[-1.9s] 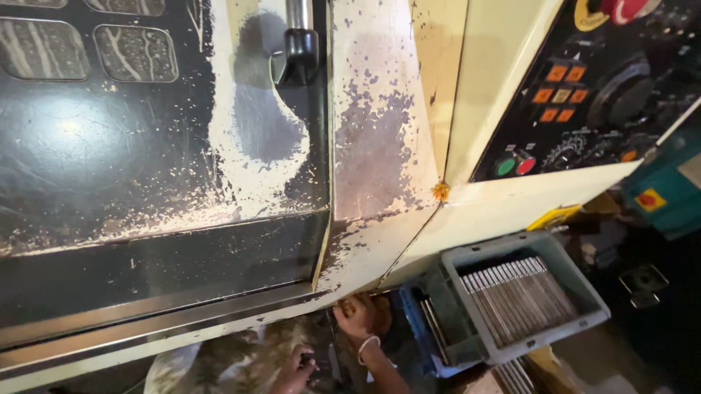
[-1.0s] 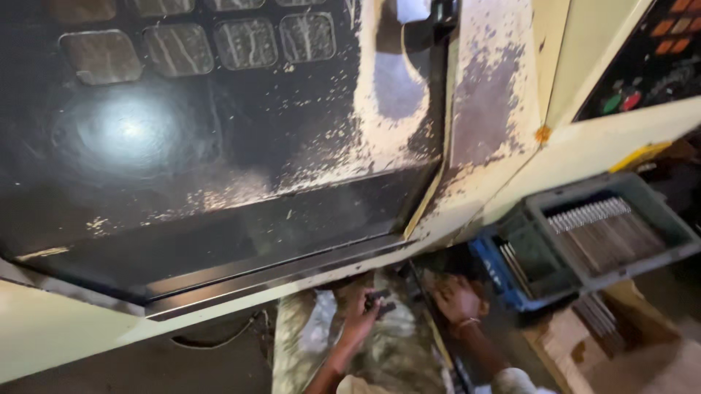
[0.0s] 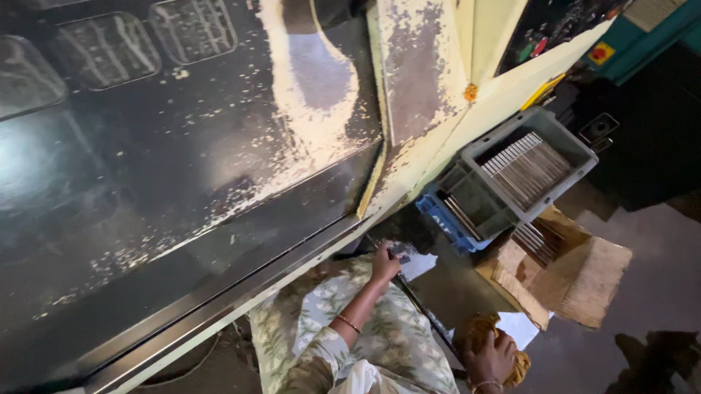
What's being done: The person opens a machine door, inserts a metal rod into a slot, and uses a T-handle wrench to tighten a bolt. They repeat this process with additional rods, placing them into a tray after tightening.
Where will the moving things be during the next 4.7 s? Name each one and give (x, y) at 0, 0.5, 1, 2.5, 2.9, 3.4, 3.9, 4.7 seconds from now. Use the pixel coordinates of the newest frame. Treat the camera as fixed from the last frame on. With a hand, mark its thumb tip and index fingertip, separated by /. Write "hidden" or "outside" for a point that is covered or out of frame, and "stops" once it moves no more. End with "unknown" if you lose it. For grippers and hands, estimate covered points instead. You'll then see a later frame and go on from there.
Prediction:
crumpled yellow-brown rag: (491, 346) (502, 328) (437, 267) hidden (405, 286) stops
left hand: (402, 248)/(394, 236) (415, 241)/(397, 224) (374, 284)/(380, 278) (285, 295)/(296, 300) (325, 307)/(331, 314) (376, 336)/(377, 345) (392, 337)/(392, 345) (395, 337)/(396, 343)
right hand: (467, 335)/(490, 322) (469, 307)/(484, 302) (422, 257)/(427, 249) (283, 288)/(276, 279) (245, 370)/(240, 369) (279, 307)/(276, 307) (331, 261)/(328, 265) (330, 264)/(332, 249)

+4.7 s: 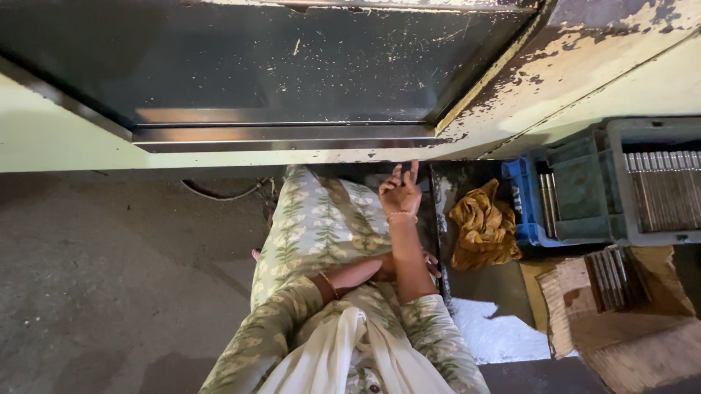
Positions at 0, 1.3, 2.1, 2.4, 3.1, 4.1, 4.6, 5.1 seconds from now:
left hand: (430, 273)/(426, 278) (429, 272)/(429, 278) (430, 270)/(432, 275) (424, 247)/(434, 253) (400, 209)/(406, 212) (400, 207)/(410, 210) (396, 205)/(412, 205) (401, 206)/(416, 209)
right hand: (409, 173)/(418, 161) (407, 172)/(418, 161) (427, 173)/(414, 179) (439, 179)/(445, 173) (477, 171)/(485, 179) stops

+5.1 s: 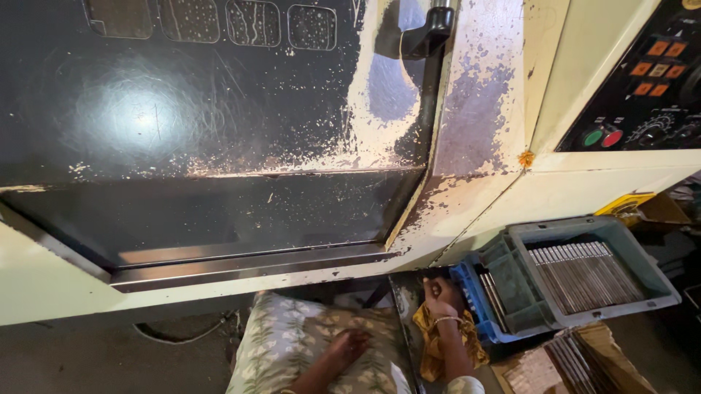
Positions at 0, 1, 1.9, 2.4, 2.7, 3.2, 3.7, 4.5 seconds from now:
left hand: (360, 316)/(374, 318) (492, 379)/(500, 363) (534, 344)/(561, 308) (532, 335)/(562, 308) (492, 341)/(510, 314) (330, 300)/(333, 298) (339, 290)/(343, 297) (415, 318)/(425, 299)
right hand: (424, 277)/(433, 285) (419, 279)/(427, 284) (422, 281)/(430, 287) (422, 285)/(430, 289) (423, 285)/(431, 289) (432, 309)/(435, 300) (603, 256)/(606, 249) (603, 274)/(616, 268)

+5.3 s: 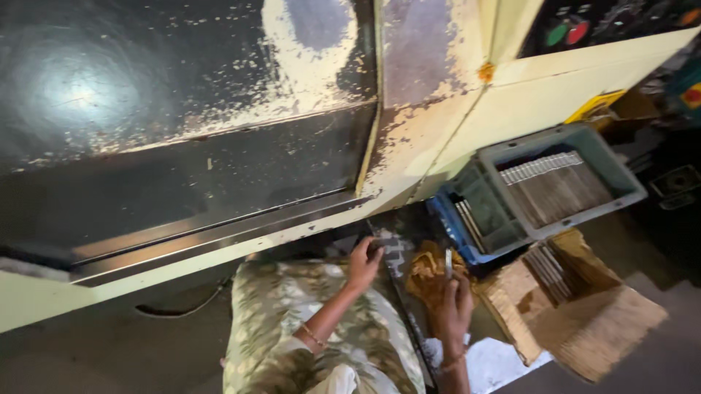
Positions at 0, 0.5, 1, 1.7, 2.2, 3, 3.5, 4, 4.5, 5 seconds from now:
small dark metal gauge: (373, 248) (348, 263) (355, 285) (355, 291) (353, 294) (336, 280) (348, 295) (352, 299) stops
shiny steel rod: (448, 266) (390, 292) (382, 294) (374, 300) stops
left hand: (384, 248)/(381, 242) (341, 241)/(348, 253) (350, 247)/(356, 264) (351, 251)/(355, 270) (354, 255)/(356, 272) (336, 244)/(341, 262) (351, 253)/(355, 272) (354, 259)/(357, 276) (358, 262)/(360, 276) (362, 260)/(364, 279)
right hand: (452, 277)/(447, 271) (395, 292)/(388, 288) (377, 295)/(380, 291) (366, 299)/(368, 290) (364, 301)/(364, 295) (373, 303)/(368, 290) (371, 297)/(367, 293) (370, 296)/(366, 295) (372, 298)/(369, 289) (377, 297)/(375, 302)

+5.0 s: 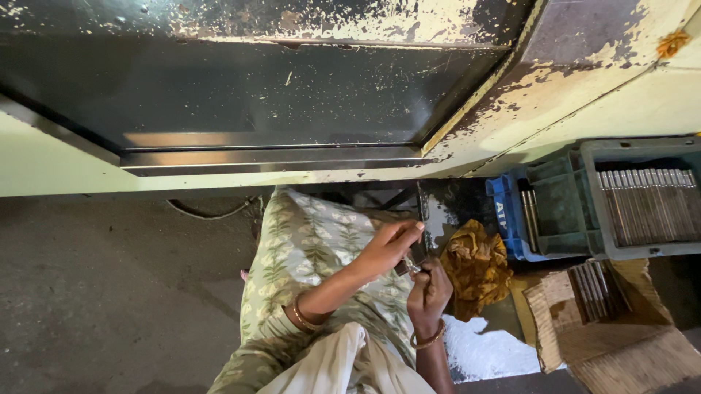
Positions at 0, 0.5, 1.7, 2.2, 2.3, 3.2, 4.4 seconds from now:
small dark metal gauge: (403, 264) (394, 235) (412, 248) (410, 248) stops
shiny steel rod: (418, 270) (451, 263) (454, 260) (458, 264) (460, 266) (447, 260) (442, 258)
left hand: (421, 226)/(417, 245) (399, 199)/(401, 218) (419, 216)/(423, 226) (417, 215)/(417, 231) (417, 215)/(417, 231) (410, 213)/(411, 232) (411, 215)/(413, 233)
right hand: (425, 267)/(420, 270) (459, 264)/(452, 247) (467, 262)/(467, 250) (464, 268)/(470, 261) (466, 269)/(473, 263) (454, 266)/(461, 259) (451, 264)/(452, 254)

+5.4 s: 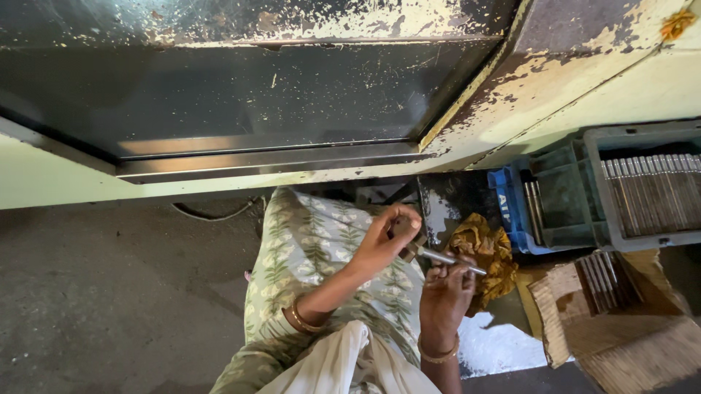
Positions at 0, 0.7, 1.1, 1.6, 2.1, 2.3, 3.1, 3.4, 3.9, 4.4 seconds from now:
shiny steel rod: (450, 260) (464, 263) (471, 252) (465, 241) (432, 259) (435, 264) (435, 262) (435, 263) (432, 261) (424, 254)
left hand: (419, 225)/(417, 225) (431, 249)/(438, 240) (429, 255)/(437, 238) (405, 232)/(412, 223) (424, 267)/(432, 248) (428, 273)/(433, 258) (430, 270)/(431, 256) (432, 273)/(433, 256) (430, 271)/(429, 257) (422, 261)/(420, 245)
right hand: (461, 268)/(462, 258) (471, 272)/(475, 262) (479, 258)/(491, 243) (464, 247)/(455, 238) (431, 254)/(427, 248) (429, 260)/(424, 251) (432, 255)/(425, 248) (429, 256)/(423, 249) (426, 258)/(422, 248) (425, 255)/(428, 245)

